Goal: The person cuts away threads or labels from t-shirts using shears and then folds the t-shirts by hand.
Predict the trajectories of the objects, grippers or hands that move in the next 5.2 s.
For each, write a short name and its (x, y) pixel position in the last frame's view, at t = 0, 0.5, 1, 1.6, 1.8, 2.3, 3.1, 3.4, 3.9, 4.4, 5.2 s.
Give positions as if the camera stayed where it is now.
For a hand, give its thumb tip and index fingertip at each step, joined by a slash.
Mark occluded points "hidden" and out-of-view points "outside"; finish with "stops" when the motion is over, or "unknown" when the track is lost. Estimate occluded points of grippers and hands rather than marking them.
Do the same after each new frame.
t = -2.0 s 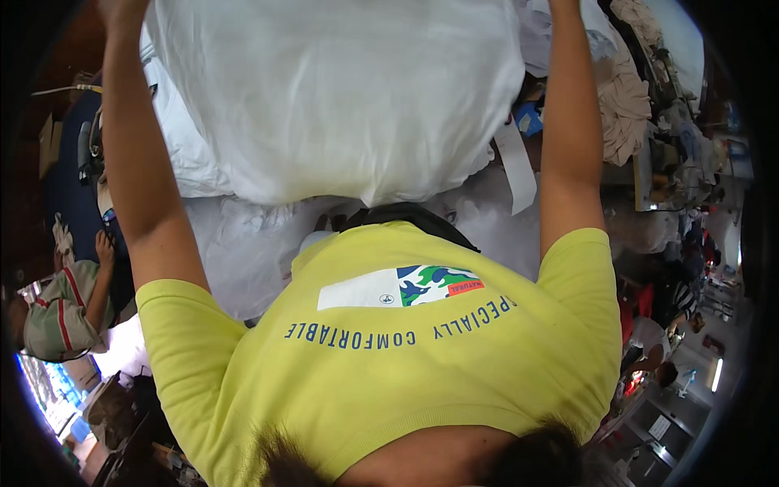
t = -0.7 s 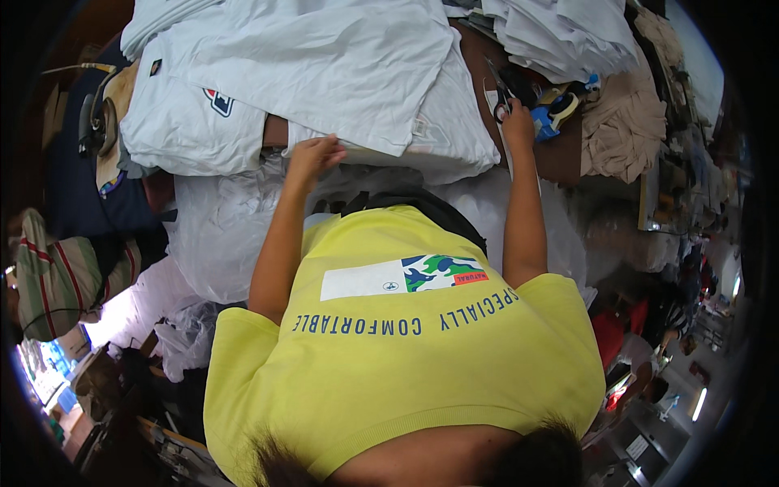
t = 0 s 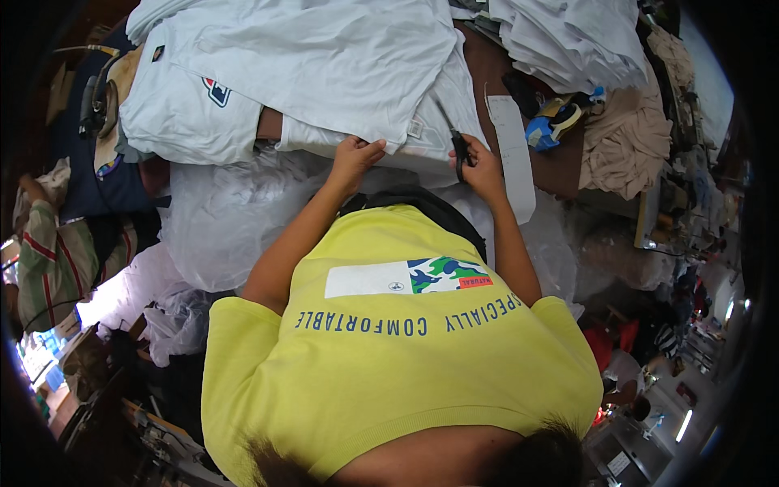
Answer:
black-handled shears: (456, 140) (429, 158) (420, 153) (414, 148) (418, 152) (409, 147) (391, 134) (397, 137) (399, 137) (508, 130) (503, 137)
left hand: (381, 141)/(375, 135) (386, 146)/(378, 130) (382, 141)/(377, 132) (380, 142)/(376, 134) (371, 135)/(366, 127) (366, 135)/(362, 125) (356, 130)/(352, 119) (357, 131)/(353, 119) (362, 132)/(358, 121) (301, 117)/(300, 114) (271, 101)/(276, 99)
right hand: (454, 159)/(458, 138) (434, 190)/(442, 155) (441, 174)/(430, 154) (419, 183)/(426, 148) (429, 176)/(428, 151) (413, 176)/(420, 145) (398, 167)/(408, 135) (401, 168)/(411, 136) (403, 164)/(411, 138) (508, 150)/(514, 134) (565, 136)/(560, 135)

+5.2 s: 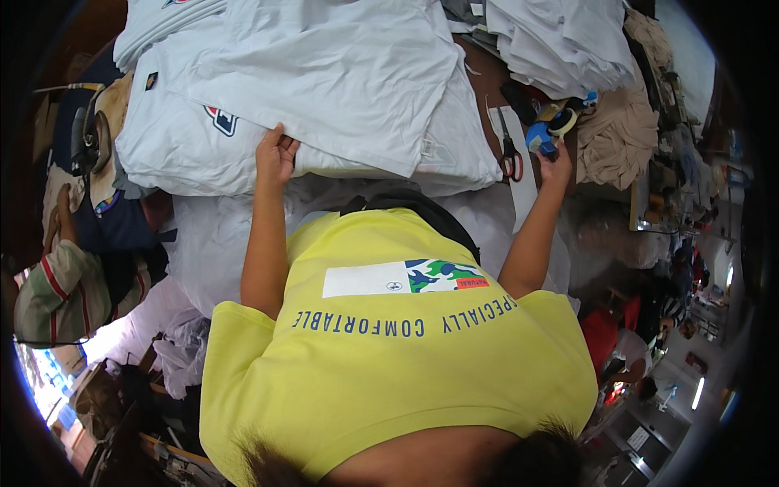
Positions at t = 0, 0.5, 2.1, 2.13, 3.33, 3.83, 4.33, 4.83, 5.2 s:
white sleeveless t-shirt: (329, 71) (326, 70) (317, 74) (317, 74) (351, 65) (362, 71) (384, 79) (399, 89) (399, 89)
left hand: (279, 126)/(282, 123) (291, 127)/(291, 124) (321, 172)/(333, 147) (321, 172)/(333, 148) (217, 107)/(223, 99) (290, 120)/(291, 98) (377, 179)/(382, 147) (400, 446)/(449, 425) (422, 468)/(463, 465)
right hand: (561, 139)/(556, 138) (548, 146)/(547, 149) (355, 138)/(356, 118) (349, 136)/(350, 116) (511, 165)/(512, 159) (473, 147)/(480, 131) (461, 151)/(476, 131) (521, 158)/(521, 150) (518, 147)/(515, 140)

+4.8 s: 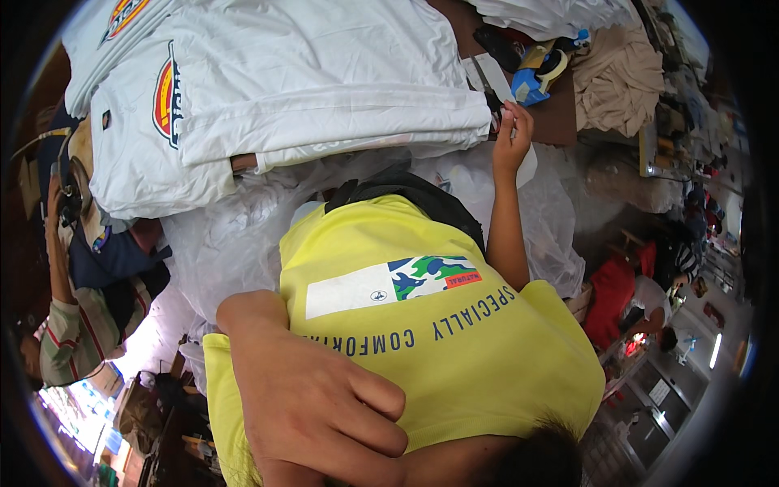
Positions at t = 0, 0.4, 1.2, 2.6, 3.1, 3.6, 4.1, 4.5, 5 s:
black-handled shears: (493, 102) (493, 102) (493, 102) hidden (488, 92) (473, 101) (388, 126) (391, 131) (375, 122)
white sleeveless t-shirt: (319, 73) (319, 73) (308, 63) (314, 26) (293, 56) (295, 56) (288, 59) stops
left hand: outside/(377, 478) outside (337, 103)/(339, 85) (400, 118)/(400, 114) (326, 119)/(327, 123) (344, 119)/(338, 112) (346, 123)/(339, 108) (343, 120)/(337, 109) (338, 120)/(332, 106)
right hand: (507, 113)/(506, 103) (502, 100)/(497, 93) (427, 112)/(430, 89) outside (490, 119)/(491, 102) (474, 123)/(470, 96) (399, 159)/(400, 115) (405, 158)/(402, 123) (387, 156)/(389, 111)

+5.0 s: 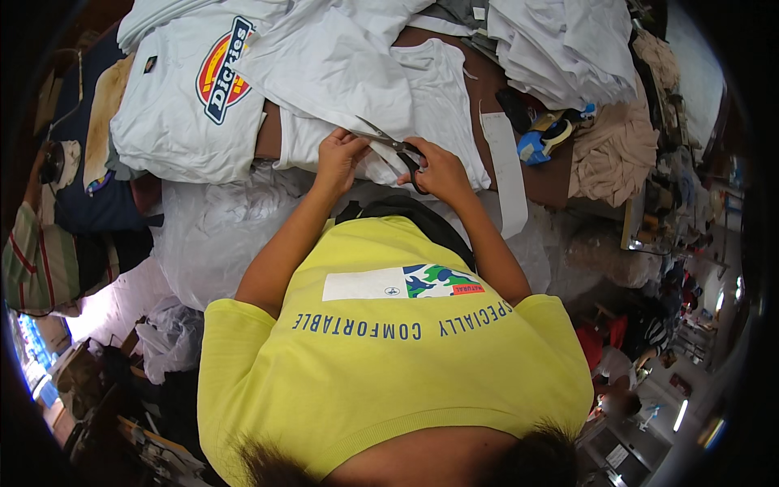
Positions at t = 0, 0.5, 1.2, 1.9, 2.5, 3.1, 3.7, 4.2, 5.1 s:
black-handled shears: (399, 147) (398, 142) (386, 133) (382, 129) (374, 123) (367, 116) (360, 110) (350, 102) (342, 97)
white sleeveless t-shirt: (333, 71) (334, 66) (334, 63) (333, 59) (335, 56) (333, 52) (333, 48) (333, 45) (332, 39)
left hand: (365, 139)/(362, 125) (360, 134)/(357, 118) (354, 128)/(351, 115) (346, 120)/(343, 109) (339, 115)/(335, 102) (333, 109)/(330, 98) (324, 102)/(321, 92) (320, 100)/(317, 90) (304, 92)/(301, 82)
right hand: (400, 182)/(411, 143) (398, 179)/(410, 139) (389, 168)/(401, 132) (383, 164)/(396, 128) (374, 156)/(388, 124) (370, 149)/(383, 118) (363, 144)/(377, 111) (355, 138)/(369, 105) (347, 130)/(360, 98)

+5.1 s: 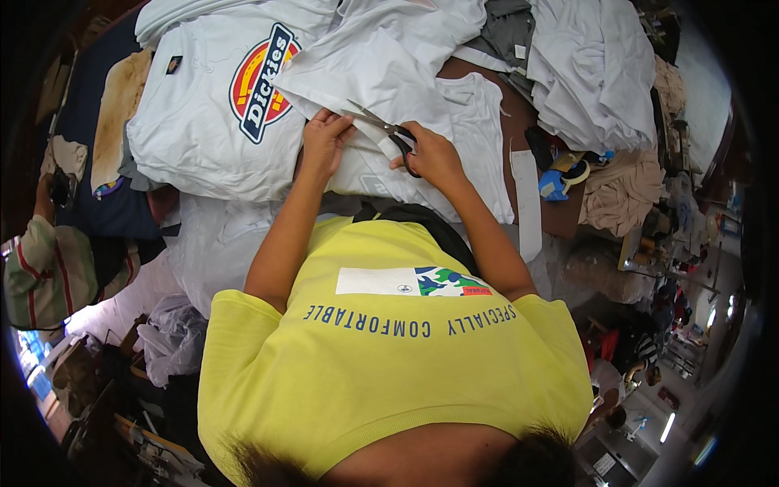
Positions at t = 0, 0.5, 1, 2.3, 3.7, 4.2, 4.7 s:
black-handled shears: (391, 130) (387, 128) (378, 124) (368, 115) (366, 109) (357, 102) (353, 100)
white sleeveless t-shirt: (380, 63) (380, 60) (379, 58) (380, 53) (382, 49) stops
left hand: (348, 117)/(344, 105) (339, 110)/(335, 99) (341, 113)/(335, 99) (329, 104)/(324, 92) (324, 96)/(317, 79) (327, 98)/(322, 84) (314, 91)/(308, 75)
right hand: (391, 163)/(405, 130) (388, 158)/(399, 129) (382, 155)/(391, 125) (377, 142)/(381, 116) (372, 136)/(378, 109) (360, 133)/(371, 102) (353, 137)/(368, 98)

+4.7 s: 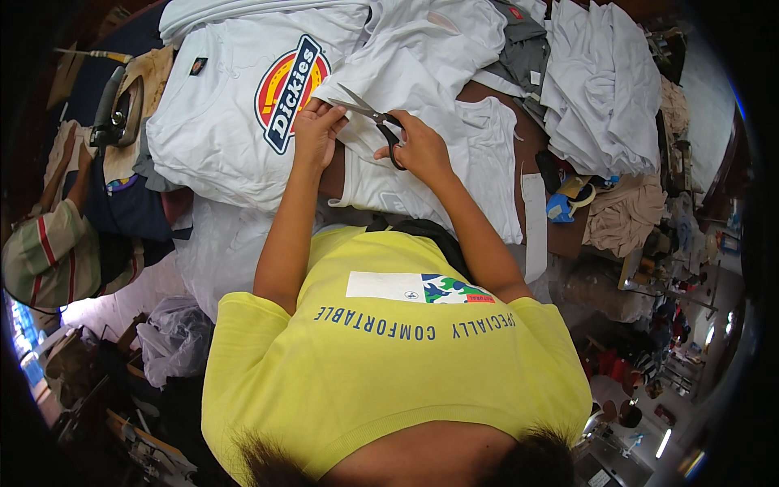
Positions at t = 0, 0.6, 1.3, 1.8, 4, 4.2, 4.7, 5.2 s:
black-handled shears: (379, 118) (398, 122) (449, 175) (378, 136) hidden hidden (560, 243) (560, 243)
white sleeveless t-shirt: (409, 67) (404, 75) (395, 97) (396, 83) (452, 126) (448, 117) (460, 130) (434, 182)
left hand: (341, 107)/(335, 90) (331, 104)/(325, 88) (337, 114)/(317, 87) (345, 120)/(341, 107) (388, 139)/(368, 114) (365, 106)/(337, 90) (288, 103)/(280, 92) (316, 199)/(305, 170)
right hand: (376, 155)/(392, 118) (387, 145)/(398, 123) (433, 194)/(450, 173) (369, 167)/(388, 133) (514, 144)/(529, 141) (514, 131)/(528, 132) (572, 186)/(570, 180) (518, 239)/(520, 221)

